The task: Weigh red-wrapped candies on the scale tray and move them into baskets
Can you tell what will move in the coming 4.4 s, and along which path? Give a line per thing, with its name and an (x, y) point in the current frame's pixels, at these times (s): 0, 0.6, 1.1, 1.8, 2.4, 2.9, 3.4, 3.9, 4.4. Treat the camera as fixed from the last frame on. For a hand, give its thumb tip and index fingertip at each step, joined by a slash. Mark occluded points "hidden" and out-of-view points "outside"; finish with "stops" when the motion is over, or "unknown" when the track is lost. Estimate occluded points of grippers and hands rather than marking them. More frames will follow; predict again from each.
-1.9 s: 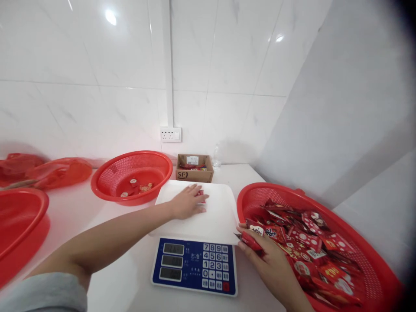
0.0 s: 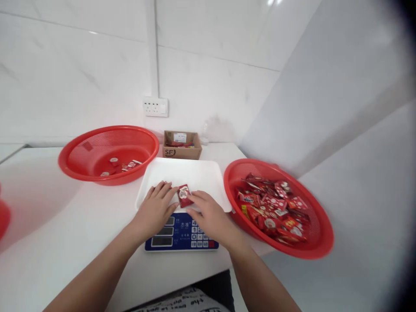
large red packet with yellow label: (250, 212) (250, 212) (245, 208) (242, 177) (181, 209) (166, 205) (173, 197) (162, 196) (162, 196)
small orange-red candy: hidden hidden hidden hidden (208, 183) (216, 190) (216, 192) (178, 199) (173, 202)
red rectangular candy packet: hidden hidden hidden hidden (217, 197) (221, 204) (220, 206) (180, 209) (163, 210)
left hand: (174, 202)/(176, 187) (181, 199)/(181, 182) (180, 203)/(183, 186) (182, 202)/(185, 187) (182, 215)/(183, 193) (155, 207)/(168, 202) (170, 213)/(177, 204) (185, 208)/(181, 190) (171, 206)/(170, 198)
right hand: (189, 209)/(185, 196) (252, 202)/(249, 197) (241, 195)/(240, 191) (253, 165)/(255, 160) (212, 190)/(211, 180) (219, 196)/(217, 187) (218, 198)/(216, 190) (190, 207)/(182, 191) (191, 202)/(188, 196)

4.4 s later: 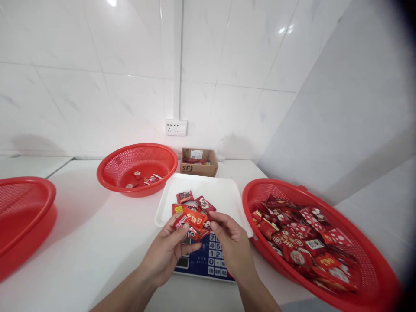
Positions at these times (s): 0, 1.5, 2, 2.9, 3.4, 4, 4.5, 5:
red plastic basket: (137, 169) (137, 169) (137, 169) (137, 169) (137, 169) (137, 169) (139, 169) (95, 221)
small orange-red candy: (194, 218) (198, 192) stops
dark red candy with white circle: (193, 232) hidden (217, 219) (212, 220) stops
red rectangular candy packet: (183, 225) (181, 233) (200, 251) (217, 199) stops
left hand: (192, 222)/(190, 214) (185, 228)/(185, 220) (203, 262)/(195, 219) (191, 240)/(192, 221) (141, 228)/(142, 207) (150, 232)/(153, 215) (124, 188)/(127, 187) (52, 207)/(33, 222)
right hand: (211, 220)/(207, 213) (198, 206)/(192, 196) (193, 254)/(189, 248) (212, 222)/(208, 214) (257, 224)/(264, 244) (255, 229)/(258, 237) (257, 231)/(257, 236) (256, 231)/(254, 235)

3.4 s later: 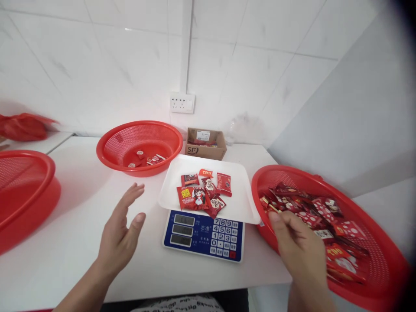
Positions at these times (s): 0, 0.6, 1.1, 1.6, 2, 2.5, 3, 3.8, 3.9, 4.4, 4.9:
red plastic basket: (140, 147) (140, 147) (139, 148) (95, 199) (67, 227) outside stops
red plastic basket: (17, 193) (17, 193) (17, 193) (17, 193) (17, 193) (99, 146) (112, 150) (129, 153) stops
left hand: (142, 211)/(142, 189) (152, 215)/(155, 197) (124, 168)/(128, 166) (48, 184)/(32, 197) (81, 158)/(79, 164) (85, 168)/(98, 162) (89, 183)/(107, 170) (118, 181)/(123, 173) (133, 183)/(141, 174) (193, 218)/(196, 195) (186, 198)/(188, 203)
right hand: (270, 214)/(276, 234) (265, 217)/(265, 224) (267, 219)/(264, 223) (266, 219)/(261, 222) (266, 221)/(262, 223) (266, 221)/(260, 222) (264, 221)/(261, 222) (261, 218)/(257, 218) (259, 215)/(255, 214) stops

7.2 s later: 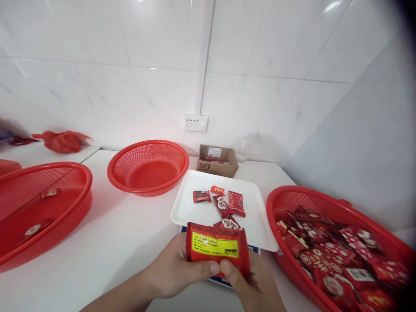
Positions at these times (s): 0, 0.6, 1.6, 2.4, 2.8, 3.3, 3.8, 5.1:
small red and black candy: (202, 196) (202, 196) (187, 184) (161, 181) stops
dark red candy with white circle: (222, 205) (222, 205) (222, 205) (222, 205) (222, 205) (222, 205) (222, 205) (161, 181)
large red packet with yellow label: (217, 250) (152, 169) (151, 184) stops
dark red candy with white circle: (228, 224) (228, 224) (228, 224) (228, 224) (230, 223) (176, 179) hidden hidden
left hand: (225, 269)/(234, 248) (156, 172)/(149, 169) (187, 182)/(191, 184) (202, 198)/(201, 193) (226, 237)/(236, 235) (170, 180)/(175, 175) (165, 177)/(166, 173) (163, 167)/(164, 168)
right hand: (220, 259)/(202, 247) (270, 241)/(265, 243) (274, 235)/(271, 227) (273, 234)/(270, 227) stops

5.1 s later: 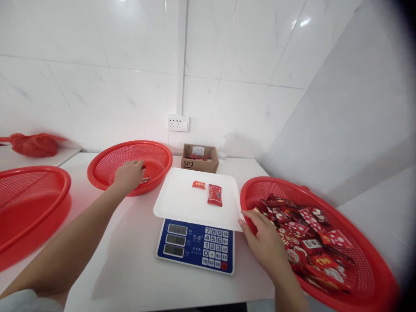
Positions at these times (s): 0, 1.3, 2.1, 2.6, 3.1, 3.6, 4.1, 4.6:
dark red candy with white circle: (144, 179) hidden (124, 183) (124, 183) (124, 183) (124, 183) hidden hidden
small orange-red candy: (199, 185) (148, 167) hidden hidden hidden hidden hidden hidden
red rectangular candy packet: (215, 195) (215, 195) (213, 189) (205, 221) (192, 230) (174, 214) (134, 181) (135, 177)
left hand: (145, 166)/(147, 167) (151, 164)/(152, 165) (215, 188)/(217, 188) (203, 218)/(204, 222) (189, 230)/(188, 247) (169, 216)/(174, 218) (134, 181)/(130, 174) (168, 219)/(167, 203)
right hand: (242, 219)/(240, 214) (242, 222)/(240, 216) (243, 221)/(240, 215) (202, 223)/(201, 238) (194, 232)/(183, 242) (194, 243)/(193, 251) (234, 244)/(232, 249) (277, 248)/(264, 242)

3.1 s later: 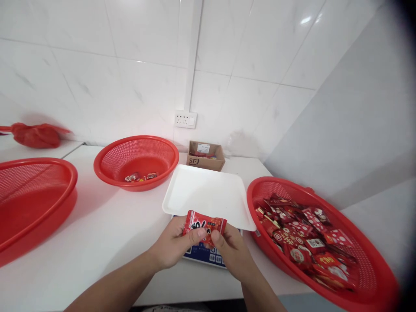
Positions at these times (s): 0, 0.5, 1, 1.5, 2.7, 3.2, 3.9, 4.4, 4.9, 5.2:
red rectangular candy packet: (205, 228) (184, 210) (141, 176) stops
left hand: (207, 228)/(203, 244) (182, 214)/(186, 215) (143, 176)/(139, 169) (179, 216)/(179, 200) (163, 209)/(167, 202) stops
right hand: (211, 230)/(198, 239) (207, 241)/(204, 248) (247, 243)/(243, 247) (286, 247)/(271, 241) (254, 215)/(251, 208) unknown

